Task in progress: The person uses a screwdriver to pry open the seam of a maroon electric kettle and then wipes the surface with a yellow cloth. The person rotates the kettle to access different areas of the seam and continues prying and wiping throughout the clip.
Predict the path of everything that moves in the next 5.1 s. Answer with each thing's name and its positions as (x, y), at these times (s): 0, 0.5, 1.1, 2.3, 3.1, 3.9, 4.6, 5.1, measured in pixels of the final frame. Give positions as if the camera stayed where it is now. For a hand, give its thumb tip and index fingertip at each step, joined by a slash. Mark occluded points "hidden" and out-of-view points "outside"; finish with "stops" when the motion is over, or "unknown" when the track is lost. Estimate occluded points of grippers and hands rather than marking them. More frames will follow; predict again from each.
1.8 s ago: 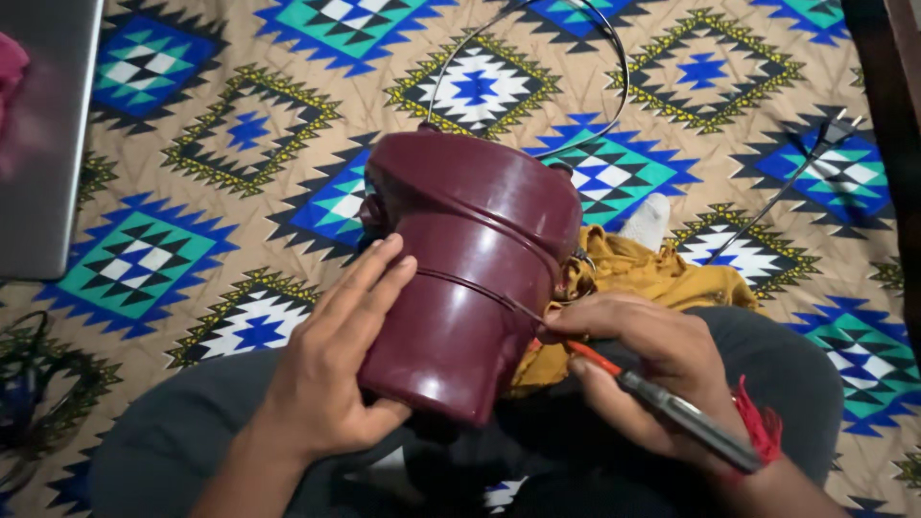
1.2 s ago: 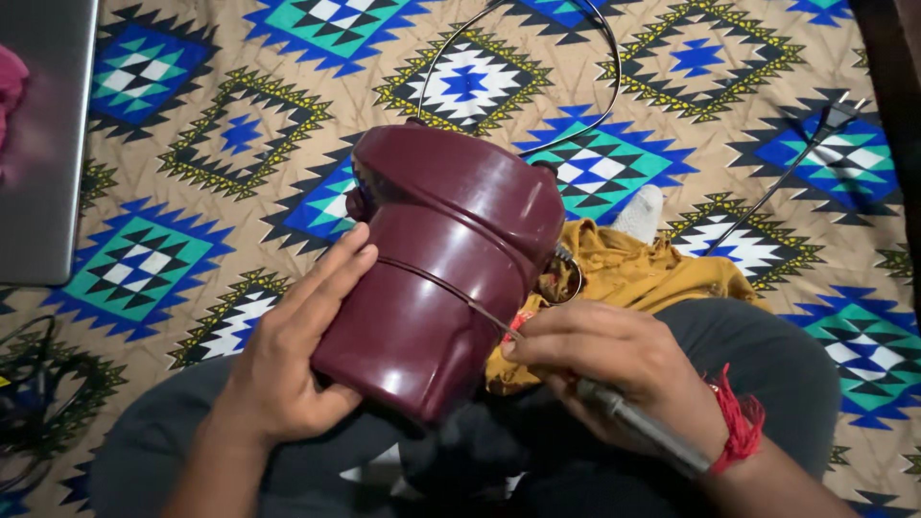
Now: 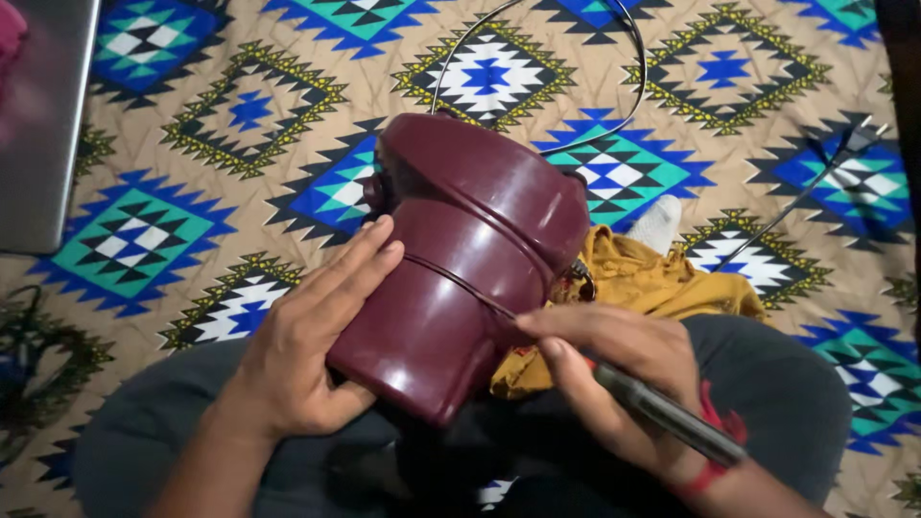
maroon electric kettle-like appliance: (458, 263) (445, 256) (444, 254) (443, 253) (440, 248) (450, 254) (488, 262) (460, 246)
screwdriver with dark handle and orange shaft: (610, 377) (599, 391) (605, 375) (572, 342) (545, 318) (630, 231) (710, 122) (724, 104)
left hand: (388, 371)/(392, 244) (380, 366)/(392, 240) (379, 380)/(377, 225) (380, 384)/(377, 224) (384, 378)/(374, 226) (390, 387)/(411, 250) outside/(539, 457) (428, 337)/(363, 195)
right hand: (552, 343)/(532, 324) (551, 347)/(532, 328) (540, 333)/(517, 308) (508, 311)/(485, 286) (472, 300)/(454, 277) (560, 202)/(539, 178) (677, 66)/(631, 60) (700, 41)/(648, 40)

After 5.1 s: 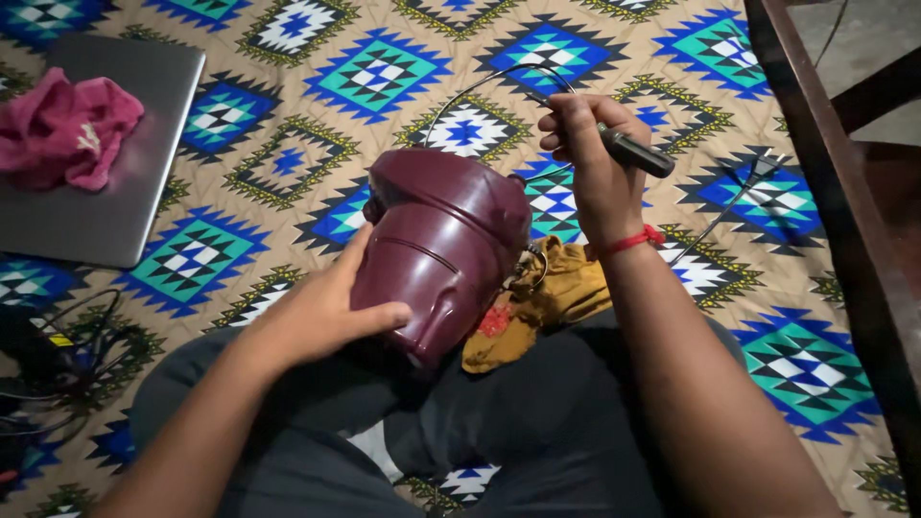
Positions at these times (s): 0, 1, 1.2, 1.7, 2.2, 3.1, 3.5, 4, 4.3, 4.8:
maroon electric kettle-like appliance: (439, 252) (428, 241) (429, 238) (427, 238) (428, 228) (437, 236) (440, 236) (441, 238) (443, 240) (419, 249)
screwdriver with dark handle and orange shaft: (604, 137) (546, 185) (556, 195) (546, 181) (575, 261) (531, 280) (498, 272) (468, 264) (517, 254) (595, 199)
left hand: (411, 316)/(369, 218) (335, 330)/(342, 251) (346, 343)/(361, 259) (363, 349)/(373, 267) (366, 348)/(379, 262) (375, 349)/(393, 267) (378, 349)/(398, 268) (382, 348)/(401, 276) (379, 348)/(401, 270) (348, 347)/(360, 235)
right hand: (575, 98)/(552, 102) (516, 159)/(492, 174) (509, 164)/(468, 176) (507, 158)/(468, 174) (535, 253)/(510, 251) (482, 274)/(471, 268) (457, 269)/(446, 260) (429, 265)/(424, 256) (475, 238)/(464, 223) (566, 160)/(536, 156)

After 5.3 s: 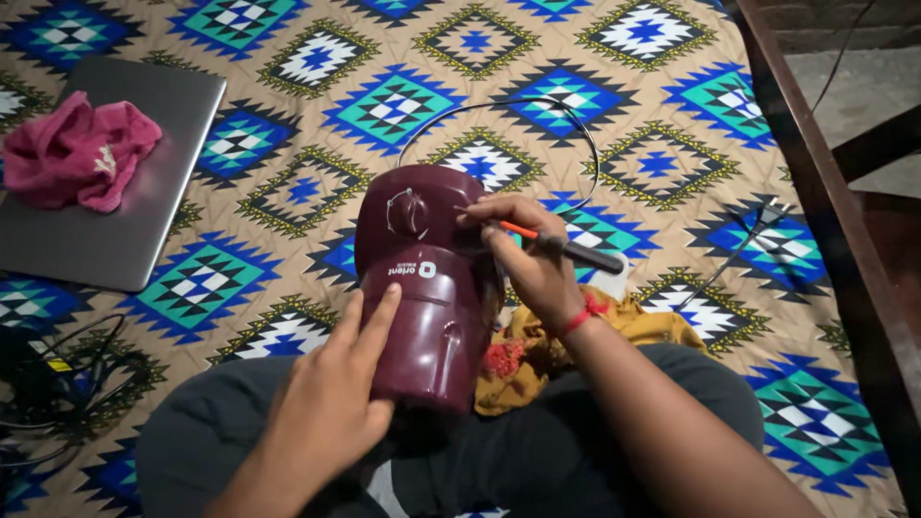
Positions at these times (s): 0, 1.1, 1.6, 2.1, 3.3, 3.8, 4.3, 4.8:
maroon electric kettle-like appliance: (423, 285) (416, 267) (409, 279) (414, 281) (424, 280) stops
screwdriver with dark handle and orange shaft: (545, 240) (543, 237) (520, 253) (506, 240) (510, 236) (506, 243) (502, 254) (502, 254)
left hand: (379, 401)/(395, 278) (430, 233)/(426, 233) (407, 234)/(397, 187) (413, 242)/(404, 193) (424, 241)/(409, 191) unknown
right hand: (489, 229)/(473, 214) (481, 243)/(465, 241) (468, 231)/(457, 220) (447, 223)/(446, 219) (461, 216)/(450, 201) (457, 224)/(446, 216) (452, 231)/(446, 222) (452, 232)/(444, 226)

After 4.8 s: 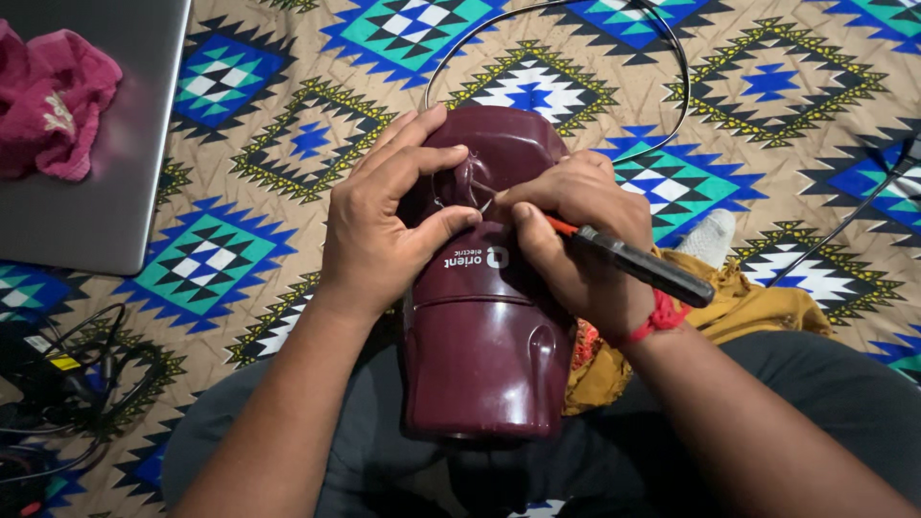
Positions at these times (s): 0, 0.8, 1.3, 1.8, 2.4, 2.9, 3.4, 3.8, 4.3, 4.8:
screwdriver with dark handle and orange shaft: (590, 237) (601, 225) (593, 229) (605, 231) (594, 226) (599, 220) (592, 225) (602, 224) (585, 225) (594, 224)
right hand: (520, 209)/(509, 202) (529, 209)/(516, 207) (523, 213)/(513, 209) (528, 219)/(518, 219) (514, 210)/(505, 196) (520, 207)/(508, 193) stops

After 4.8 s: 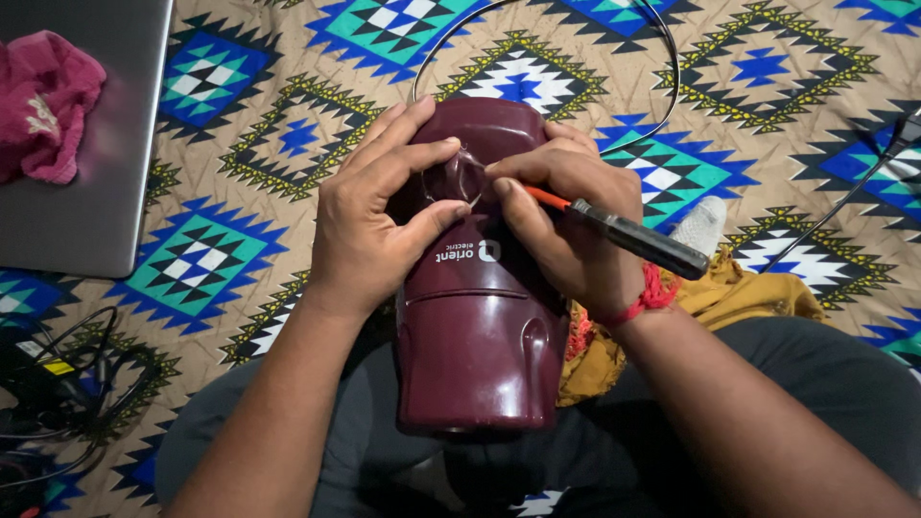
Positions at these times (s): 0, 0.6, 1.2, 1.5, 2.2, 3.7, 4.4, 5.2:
screwdriver with dark handle and orange shaft: (584, 211) (586, 214) (593, 215) (597, 215) (600, 214) (575, 245) (572, 229) (583, 227)
right hand: (507, 183)/(498, 176) (511, 196)/(499, 190) (516, 205)/(504, 205) (515, 211)/(508, 211) (512, 210)/(505, 209) (502, 221)/(492, 212) (500, 193)/(495, 180) (503, 202)/(496, 194)

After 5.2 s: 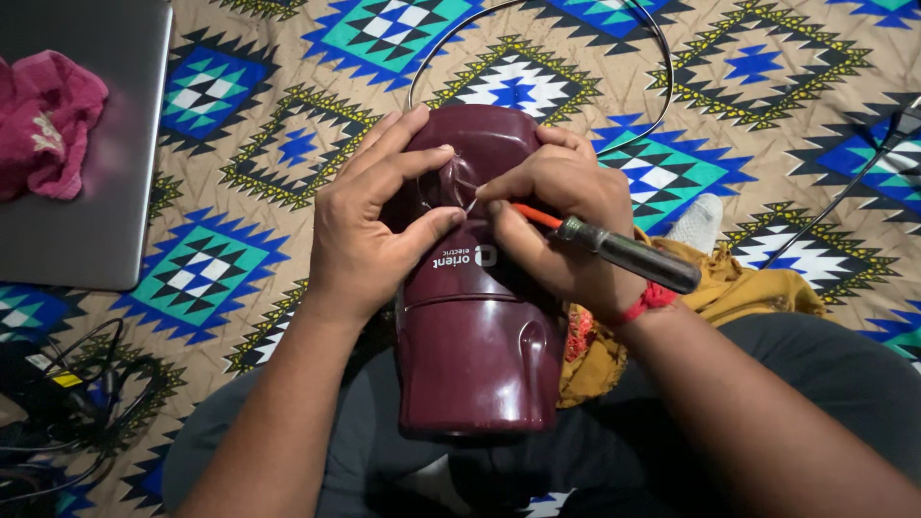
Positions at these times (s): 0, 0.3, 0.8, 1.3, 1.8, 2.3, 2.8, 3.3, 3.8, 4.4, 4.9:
screwdriver with dark handle and orange shaft: (574, 230) (609, 205) (607, 195) (603, 192) (592, 196) (593, 197) (592, 200) (586, 200) (594, 204) stops
right hand: (495, 207)/(487, 199) (520, 181)/(510, 165) (529, 178)/(519, 166) (526, 174)/(519, 164) (519, 181)/(509, 166) (523, 171)/(512, 165) (523, 173)/(512, 168) (523, 173)/(511, 166) (528, 174)/(516, 170) stops

